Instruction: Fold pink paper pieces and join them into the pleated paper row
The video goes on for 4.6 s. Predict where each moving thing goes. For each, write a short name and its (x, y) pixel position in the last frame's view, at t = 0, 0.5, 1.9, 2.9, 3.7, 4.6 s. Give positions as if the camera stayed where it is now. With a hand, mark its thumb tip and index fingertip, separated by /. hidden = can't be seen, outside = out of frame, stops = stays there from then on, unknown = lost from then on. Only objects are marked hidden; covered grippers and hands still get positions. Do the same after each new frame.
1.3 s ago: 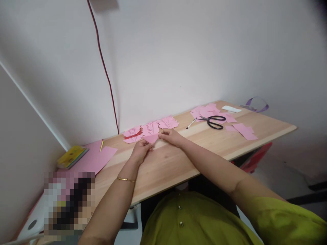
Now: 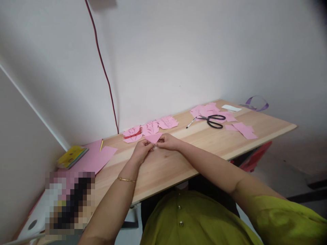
left hand: (156, 144)/(154, 145) (155, 144)/(153, 146) (156, 143)/(154, 143) (151, 141)/(150, 139) (147, 136)/(146, 140) (153, 142)/(149, 145)

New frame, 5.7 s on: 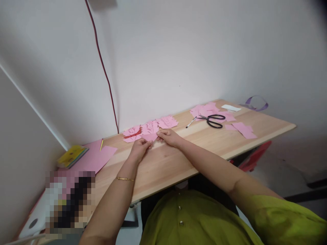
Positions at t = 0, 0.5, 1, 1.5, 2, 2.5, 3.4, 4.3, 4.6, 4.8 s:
left hand: (153, 141)/(150, 145) (153, 140)/(150, 144) (149, 138)/(147, 141) (146, 136)/(145, 140) (147, 136)/(147, 137) (153, 141)/(151, 140) (152, 140)/(150, 143) (147, 138)/(146, 141) (151, 138)/(149, 137) (155, 141)/(153, 141)
right hand: (156, 133)/(157, 140) (155, 138)/(156, 138) (156, 140)/(153, 139) (156, 140)/(153, 138) (156, 139)/(154, 138) (156, 138)/(156, 138) (160, 139)/(159, 140) (159, 136)/(158, 135) (155, 139)/(154, 139) (155, 138)/(155, 141)

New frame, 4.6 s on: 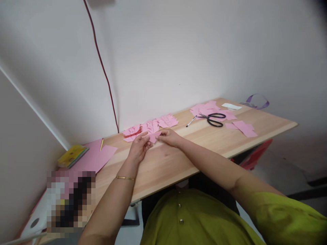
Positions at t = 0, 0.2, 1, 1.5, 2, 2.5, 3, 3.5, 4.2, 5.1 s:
left hand: (151, 138)/(150, 137) (155, 141)/(154, 140) (155, 141)/(153, 142) (156, 142)/(155, 142) (155, 143)/(153, 143) (156, 142)/(153, 144) (154, 140)/(152, 141) (154, 140)/(152, 142) (147, 136)/(145, 140) (150, 137)/(148, 136)
right hand: (155, 138)/(155, 138) (155, 137)/(156, 140) (155, 140)/(155, 140) (155, 141)/(154, 140) (157, 129)/(156, 140) (155, 138)/(155, 139) (155, 137)/(157, 139) (154, 142)/(152, 142) stops

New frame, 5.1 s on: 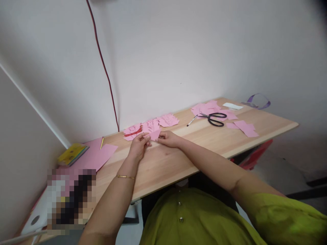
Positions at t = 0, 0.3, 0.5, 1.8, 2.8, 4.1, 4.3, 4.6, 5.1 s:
folded pink paper piece: (154, 135) (154, 137) (154, 137) (153, 137) (154, 132) (151, 138) (147, 137) (151, 138) (151, 139)
left hand: (150, 136)/(149, 135) (151, 137)/(149, 138) (150, 137)/(149, 138) (151, 140)/(154, 139) (141, 135)/(140, 133) (143, 135)/(144, 139) (140, 135)/(141, 138) (144, 135)/(145, 138) (145, 135)/(142, 138)
right hand: (156, 141)/(153, 139) (157, 135)/(156, 135) (158, 132)/(160, 134) (155, 138)/(154, 139) (161, 129)/(162, 131) (163, 134)/(162, 135) (164, 130)/(162, 130) (158, 135)/(159, 137) (158, 137)/(160, 138)

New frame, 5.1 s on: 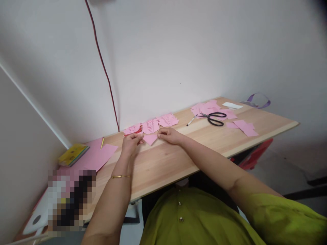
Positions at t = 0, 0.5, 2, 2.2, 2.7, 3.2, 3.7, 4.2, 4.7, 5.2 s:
folded pink paper piece: (150, 139) (152, 137) (154, 137) (158, 139) (157, 139) (151, 137) (151, 136) (152, 135) stops
left hand: (144, 135)/(142, 138) (149, 137)/(147, 139) (152, 138)/(150, 141) (156, 140)/(154, 144) (155, 140)/(152, 144) (156, 141)/(153, 141) (156, 140)/(153, 142) (154, 140)/(153, 142) (153, 139)/(150, 139) (149, 136)/(149, 135)
right hand: (158, 137)/(160, 138) (158, 135)/(161, 137) (156, 143)/(158, 143) (154, 140)/(157, 139) (161, 126)/(161, 130) (156, 135)/(158, 134) (158, 131)/(160, 133) (155, 138)/(154, 137) (156, 136)/(156, 135) (158, 132)/(160, 135)

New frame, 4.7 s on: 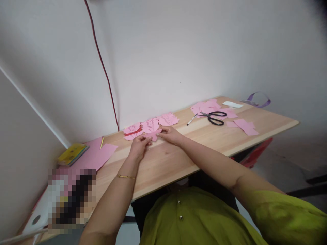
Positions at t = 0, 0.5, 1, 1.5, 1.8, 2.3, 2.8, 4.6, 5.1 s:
folded pink paper piece: (153, 135) (154, 135) (153, 135) (154, 133) (153, 135) (153, 136) (153, 135) (158, 139) (159, 140)
left hand: (153, 138)/(151, 138) (150, 135)/(149, 134) (148, 133)/(147, 134) (151, 135)/(149, 133) (154, 136)/(152, 135) (150, 135)/(148, 135) (147, 133)/(145, 135) (155, 139)/(153, 141) (157, 142)/(154, 143)

